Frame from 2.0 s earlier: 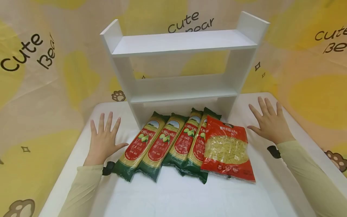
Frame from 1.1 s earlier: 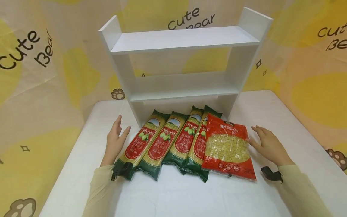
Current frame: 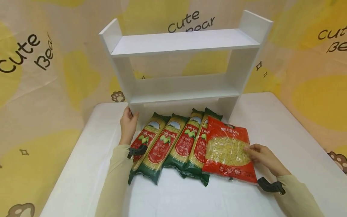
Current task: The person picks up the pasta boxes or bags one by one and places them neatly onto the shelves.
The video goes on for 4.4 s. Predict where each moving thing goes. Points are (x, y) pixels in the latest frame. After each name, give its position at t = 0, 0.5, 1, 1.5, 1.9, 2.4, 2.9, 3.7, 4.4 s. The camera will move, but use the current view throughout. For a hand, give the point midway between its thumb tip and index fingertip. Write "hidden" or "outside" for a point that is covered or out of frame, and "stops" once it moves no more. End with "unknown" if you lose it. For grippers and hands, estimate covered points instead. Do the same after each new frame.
red bag of fusilli pasta: (228, 150) (228, 150) (229, 150) (229, 149) (227, 150) (229, 148) (232, 131) (222, 95) (178, 40)
right hand: (244, 150) (242, 150) (241, 148) (238, 144) (234, 148) (235, 140) (240, 126) (233, 79) (182, 19)

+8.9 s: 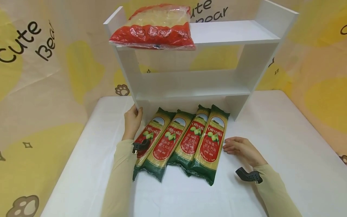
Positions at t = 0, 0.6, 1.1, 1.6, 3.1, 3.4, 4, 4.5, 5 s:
green and gold spaghetti pack: (211, 144) (211, 144) (211, 144) (210, 145) (211, 150) (212, 151) (217, 153) (224, 149) (226, 147)
right hand: (224, 142) (220, 143) (218, 142) (213, 142) (209, 148) (210, 149) (216, 150) (224, 145) (226, 144)

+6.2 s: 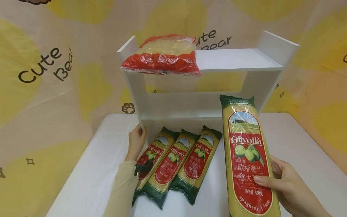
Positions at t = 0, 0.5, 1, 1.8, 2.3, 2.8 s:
green and gold spaghetti pack: (248, 161) (260, 138) (252, 111) (230, 71) (224, 59) (221, 59)
right hand: (253, 165) (263, 145) (252, 107) (227, 66) (220, 55) (218, 56)

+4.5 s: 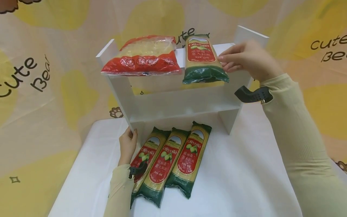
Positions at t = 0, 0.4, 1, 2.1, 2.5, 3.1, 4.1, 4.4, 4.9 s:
right hand: (217, 59) (223, 68) (223, 96) (217, 138) (215, 142) (209, 149) (203, 153) (202, 153) (200, 153)

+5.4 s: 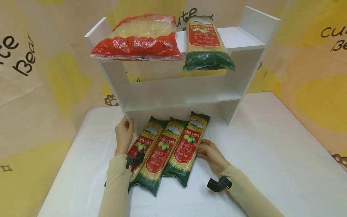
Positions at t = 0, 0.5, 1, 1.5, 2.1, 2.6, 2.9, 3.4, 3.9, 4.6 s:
green and gold spaghetti pack: (187, 147) (186, 147) (186, 147) (187, 147) (187, 148) (186, 150) (188, 152) (200, 158) (219, 154) (245, 153)
right hand: (196, 143) (190, 144) (189, 145) (190, 147) (187, 150) (184, 150) (186, 152) (200, 157) (219, 157) (247, 157)

